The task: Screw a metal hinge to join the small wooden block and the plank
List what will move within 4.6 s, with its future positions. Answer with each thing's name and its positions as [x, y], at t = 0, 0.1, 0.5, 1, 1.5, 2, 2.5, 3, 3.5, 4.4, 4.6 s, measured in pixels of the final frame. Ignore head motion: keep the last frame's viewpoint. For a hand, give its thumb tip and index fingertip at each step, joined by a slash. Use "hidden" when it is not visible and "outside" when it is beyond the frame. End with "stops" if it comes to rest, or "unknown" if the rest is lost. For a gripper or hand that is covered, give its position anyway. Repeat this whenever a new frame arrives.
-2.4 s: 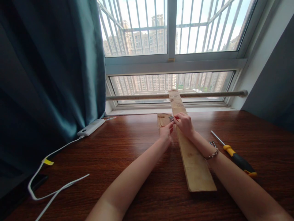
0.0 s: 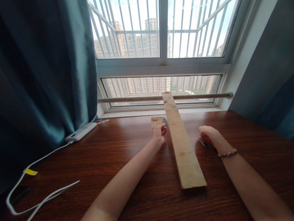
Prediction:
metal screw: hidden hidden [180, 115] [170, 119] [170, 119] [168, 120] hidden hidden hidden hidden hidden
left hand: [165, 124]/[162, 125] [165, 124]/[163, 124] [165, 123]/[163, 123] [167, 122]/[165, 123] [168, 124]/[165, 123] [168, 124]/[166, 124] [168, 124]/[166, 124] [167, 124]/[165, 124] [167, 124]/[165, 125] [164, 125]/[168, 128] [162, 125]/[167, 129]

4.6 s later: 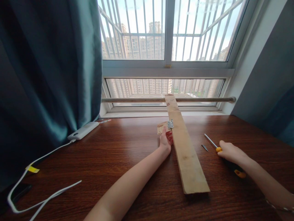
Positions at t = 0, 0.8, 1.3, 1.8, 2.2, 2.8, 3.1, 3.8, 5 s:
yellow and black screwdriver: [226, 156] [187, 134] [138, 99] [152, 123] [153, 124] [153, 122] [154, 117] [157, 98] [159, 99]
left hand: [165, 127]/[170, 132] [180, 127]/[187, 120] [150, 101]/[148, 103] [157, 125]/[157, 125] [159, 127]/[157, 126] [159, 124]/[157, 124] unknown
right hand: [221, 152]/[221, 150] [184, 121]/[184, 125] [169, 133]/[168, 111] [169, 132]/[168, 112] [169, 132]/[167, 112] [169, 131]/[168, 114] [169, 130]/[169, 116] stops

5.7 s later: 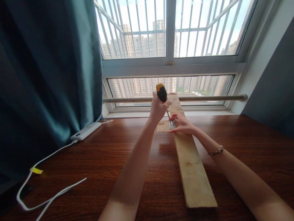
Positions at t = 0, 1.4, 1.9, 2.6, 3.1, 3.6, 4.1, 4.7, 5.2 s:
yellow and black screwdriver: [164, 99] [165, 99] [163, 97] [165, 97] [167, 98] [159, 91] [167, 95] [169, 95] [166, 98]
left hand: [168, 101]/[162, 95] [172, 98]/[165, 95] [167, 97]/[162, 88] unknown

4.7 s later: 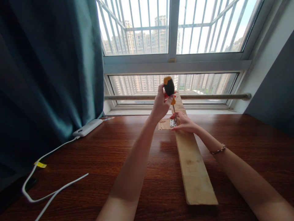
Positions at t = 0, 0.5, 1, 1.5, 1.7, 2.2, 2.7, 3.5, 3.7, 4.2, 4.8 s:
yellow and black screwdriver: [171, 92] [168, 95] [169, 94] [172, 94] [171, 96] [173, 95] [174, 98] [171, 98] [173, 98] [177, 98] [183, 97]
small wooden block: [164, 125] [165, 125] [166, 125] [166, 125] [167, 126] [166, 125] [167, 127] [168, 126] [167, 126] [170, 127] [171, 127]
left hand: [174, 95]/[170, 83] [176, 95]/[168, 89] [177, 96]/[169, 86] [176, 98]/[172, 87] [177, 98]/[171, 88] [176, 99]/[172, 91] [181, 101]/[174, 95] [179, 99]/[173, 96] [181, 101]/[174, 98] [183, 102]/[178, 91] [182, 106]/[183, 93]

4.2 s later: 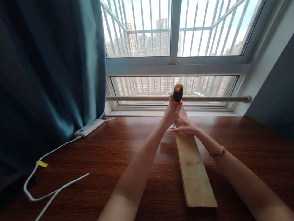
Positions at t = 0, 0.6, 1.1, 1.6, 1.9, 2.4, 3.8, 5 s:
yellow and black screwdriver: [177, 99] [184, 99] [167, 86] [148, 89] [149, 90] [149, 91] [153, 140] [155, 136]
metal screw: hidden hidden hidden hidden hidden hidden [214, 151] [213, 141]
left hand: [183, 104]/[178, 93] [182, 107]/[183, 95] [173, 94]/[171, 88] [153, 91]/[148, 87] [154, 92]/[150, 88] [154, 93]/[150, 88] [157, 135]/[156, 134] [160, 132]/[159, 131]
right hand: [172, 131]/[172, 116] [172, 131]/[172, 116] [172, 131]/[173, 119] [173, 130]/[172, 118] [175, 130]/[173, 118] [177, 129]/[173, 118] [211, 150]/[211, 149] [211, 138]/[211, 137]

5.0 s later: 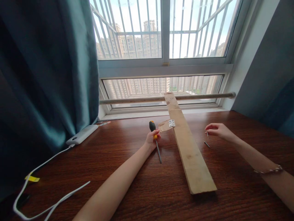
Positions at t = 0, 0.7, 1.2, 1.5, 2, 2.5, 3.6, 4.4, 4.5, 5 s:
metal screw: [207, 134] [174, 122] [172, 123] [172, 124] hidden hidden hidden hidden hidden hidden
metal screw: [207, 145] [207, 145] [207, 145] [207, 145] [207, 145] [205, 142] [175, 123] hidden hidden hidden
right hand: [206, 132]/[205, 131] [174, 122]/[173, 121] [173, 124]/[171, 123] [173, 125]/[170, 124] [183, 119]/[182, 117] [208, 145]/[207, 143] [176, 124]/[175, 124] [172, 130]/[170, 114] [172, 130]/[170, 115] [171, 130]/[169, 118]

